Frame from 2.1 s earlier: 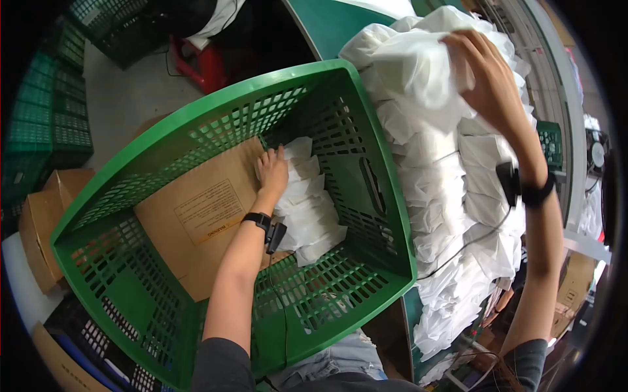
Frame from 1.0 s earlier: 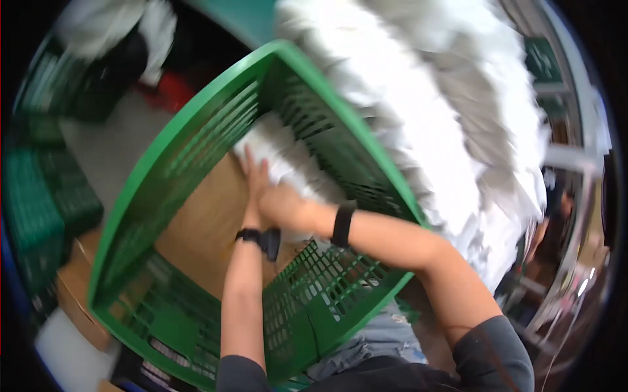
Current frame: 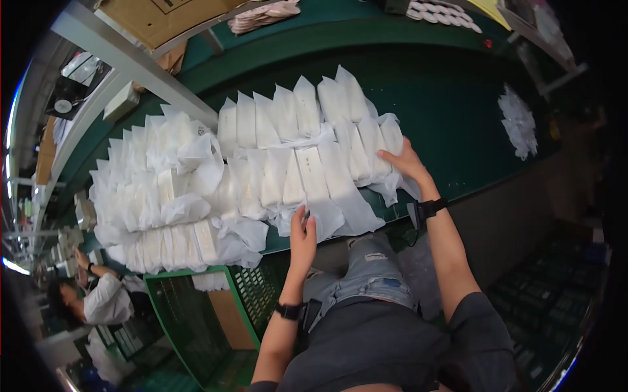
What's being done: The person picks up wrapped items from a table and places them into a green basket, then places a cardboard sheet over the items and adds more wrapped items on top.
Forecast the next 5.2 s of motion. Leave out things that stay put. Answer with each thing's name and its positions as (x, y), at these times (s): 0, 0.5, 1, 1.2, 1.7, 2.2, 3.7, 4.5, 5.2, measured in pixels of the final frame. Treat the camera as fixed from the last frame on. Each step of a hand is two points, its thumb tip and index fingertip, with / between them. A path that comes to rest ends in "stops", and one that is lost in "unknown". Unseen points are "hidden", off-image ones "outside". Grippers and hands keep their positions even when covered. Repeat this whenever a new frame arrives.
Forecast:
bunch of five white wrapped boxes: (351, 165) (358, 165) (378, 170) (386, 174) (401, 182) (243, 268) (267, 300) (271, 292) (233, 313)
white wrapped box: (186, 191) (186, 191) (186, 191) (186, 191) (186, 191) (186, 191) (186, 191) (186, 191) (164, 199)
left hand: (312, 219)/(303, 207) (323, 203)/(311, 200) (340, 194)/(335, 189) (334, 192)/(335, 190) (346, 168)/(340, 159) (168, 317)/(162, 295) (226, 297)/(237, 296) (231, 302)/(241, 299) (198, 279)/(182, 269)
right hand: (383, 153)/(403, 135) (388, 150)/(395, 126) (416, 136)/(412, 140) (429, 135)/(420, 145) (438, 159)/(429, 158) (328, 195)/(310, 194) (272, 297)/(280, 298) (214, 300)/(198, 289) (189, 186)/(160, 200)

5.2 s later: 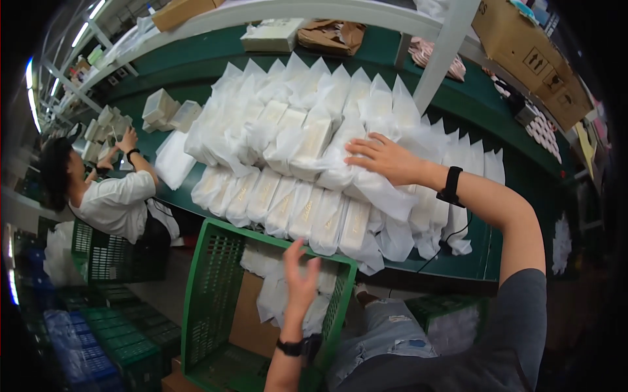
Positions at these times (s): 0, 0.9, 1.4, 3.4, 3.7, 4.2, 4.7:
white wrapped box: (348, 157) (367, 163) (236, 294) hidden hidden hidden hidden
bunch of three white wrapped boxes: (383, 106) (383, 106) hidden (365, 122) (364, 124) (365, 125) (373, 130)
left hand: (317, 260)/(298, 240) (364, 182)/(339, 157) (242, 317)/(217, 297) (346, 121)/(328, 113) (345, 125)/(323, 130) (348, 131)/(325, 132) (354, 133)/(338, 135)
right hand: (382, 164)/(348, 154) (412, 176)/(392, 173) (266, 283)/(240, 290) (385, 127)/(382, 127) (388, 124)/(382, 129) (388, 129)/(385, 131) (397, 132)/(390, 132)

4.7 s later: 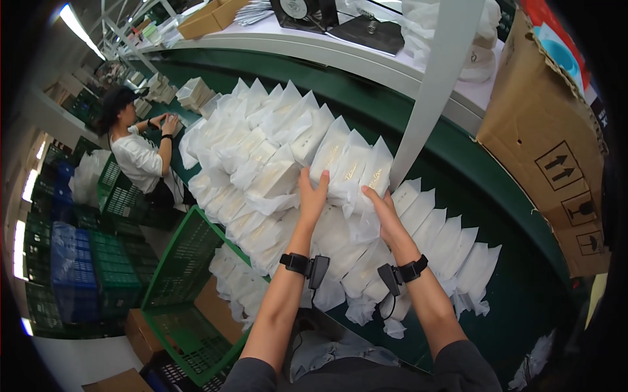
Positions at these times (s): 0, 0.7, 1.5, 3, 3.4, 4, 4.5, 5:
bunch of three white wrapped boxes: (351, 174) (231, 259) (245, 316) hidden hidden hidden hidden hidden
white wrapped box: (237, 158) (237, 158) (237, 158) (237, 158) (250, 142) (253, 143) (233, 156) (170, 201)
white wrapped box: (275, 178) hidden hidden (269, 185) (274, 177) (274, 186) (269, 190) (271, 193)
left hand: (325, 173)/(313, 170) (211, 280)/(191, 265) (230, 310)/(234, 306) (217, 242)/(218, 230) (260, 151)/(248, 135) (259, 160)/(249, 144) (240, 164)/(229, 156) (179, 213)/(166, 201)
right hand: (366, 187)/(371, 180) (280, 275)/(287, 264) (245, 322)/(248, 324) (294, 195)/(259, 166) (297, 195)/(260, 171) (300, 183)/(257, 167) (301, 182)/(256, 168) (307, 193)/(267, 184)

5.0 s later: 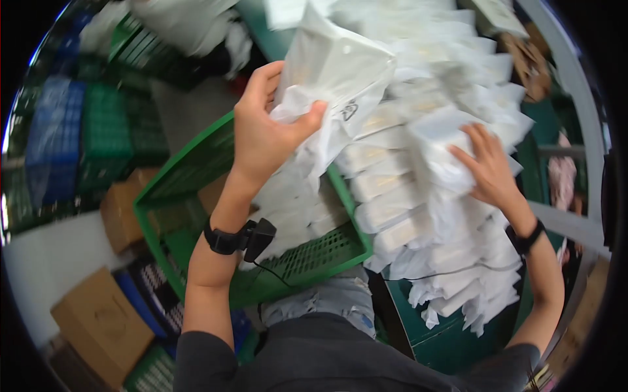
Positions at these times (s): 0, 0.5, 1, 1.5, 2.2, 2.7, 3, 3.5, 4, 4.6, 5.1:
white wrapped box: (329, 83) (222, 197) (237, 205) (251, 211) stops
white wrapped box: (444, 152) (267, 194) (224, 195) (254, 190) (247, 191) stops
white wrapped box: hidden hidden hidden hidden (422, 77) (419, 120) (231, 196) (233, 181) (235, 171) stops
bunch of four white wrapped boxes: hidden hidden hidden hidden hidden hidden hidden hidden hidden (459, 284) (451, 264)
left hand: (321, 109)/(294, 72) (226, 204)/(215, 191) (260, 213)/(256, 201) (242, 198)/(231, 192) (249, 191)/(238, 178) (249, 190)/(235, 180) (250, 193)/(239, 184) (230, 195)/(221, 192) (234, 191)/(226, 188) (351, 271)/(360, 253) (427, 246)/(425, 228)
right hand: (475, 181)/(454, 146) (314, 203)/(279, 181) (242, 198)/(217, 185) (262, 199)/(244, 185) (445, 90)/(420, 48) (432, 130)/(433, 95) (251, 196)/(228, 173) (240, 178)/(225, 170) (239, 238)/(242, 230) (429, 308)/(446, 301) (444, 285)/(454, 284)

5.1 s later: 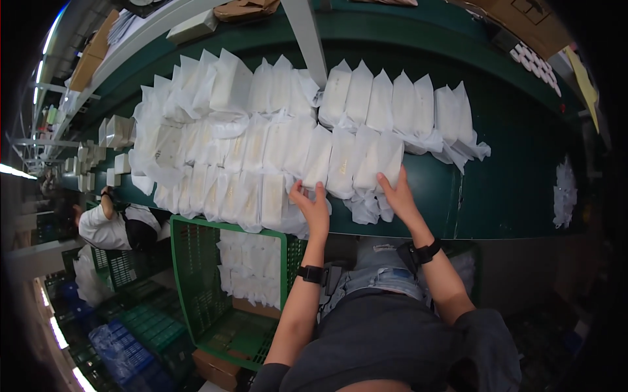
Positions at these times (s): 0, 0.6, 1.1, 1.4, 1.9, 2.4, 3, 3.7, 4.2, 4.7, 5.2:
bunch of four white wrapped boxes: (365, 162) (374, 183) (381, 187) (389, 200) (248, 259) (234, 327) (277, 318) (279, 311) (266, 320) stops
white wrapped box: (273, 199) (273, 199) (273, 199) (273, 199) (273, 199) (273, 199) (273, 199) (273, 199) (273, 199) (278, 190) (228, 289)
white wrapped box: (316, 157) (310, 165) (309, 164) (309, 164) (309, 164) (309, 164) (309, 164) (309, 164) (309, 164) (335, 175) (353, 197)
left hand: (317, 184)/(299, 179) (329, 209)/(327, 203) (334, 202)/(333, 200) (350, 205)/(338, 202) (213, 302)/(186, 283) (212, 332)/(211, 326) (247, 310)/(251, 305) (258, 293)/(266, 294) (244, 300)/(240, 294) (295, 203)/(270, 193) (237, 296)/(216, 285)
right hand: (378, 180)/(398, 164) (406, 174)/(413, 169) (425, 159)/(410, 166) (432, 184)/(419, 185) (316, 193)/(299, 197) (238, 294)/(242, 301) (283, 304)/(288, 311) (259, 319)/(266, 321) (302, 229)/(315, 205) (337, 174)/(356, 141) (355, 178)/(362, 151)

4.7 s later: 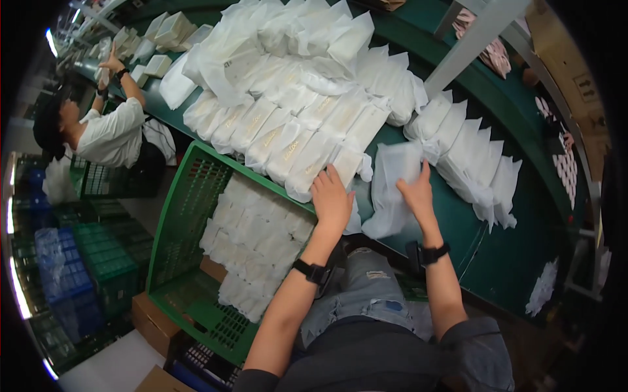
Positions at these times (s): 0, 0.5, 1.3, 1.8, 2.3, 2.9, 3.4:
white wrapped box: (341, 169) (243, 253) hidden hidden (220, 283) stops
white wrapped box: (394, 181) (404, 209) (211, 270) (204, 273) (213, 270) (210, 277) (210, 277)
left hand: (347, 189)/(329, 167) (247, 266)/(222, 243) (222, 272)/(213, 263) (213, 279)/(211, 277) (212, 259)/(217, 262) (254, 296)/(239, 286) (262, 312)/(261, 305)
right hand: (398, 181)/(423, 160) (417, 192)/(426, 172) (205, 249)/(216, 239) (214, 266)/(229, 251) (244, 264)/(246, 257) (284, 262)/(280, 252) (296, 272)/(288, 262)

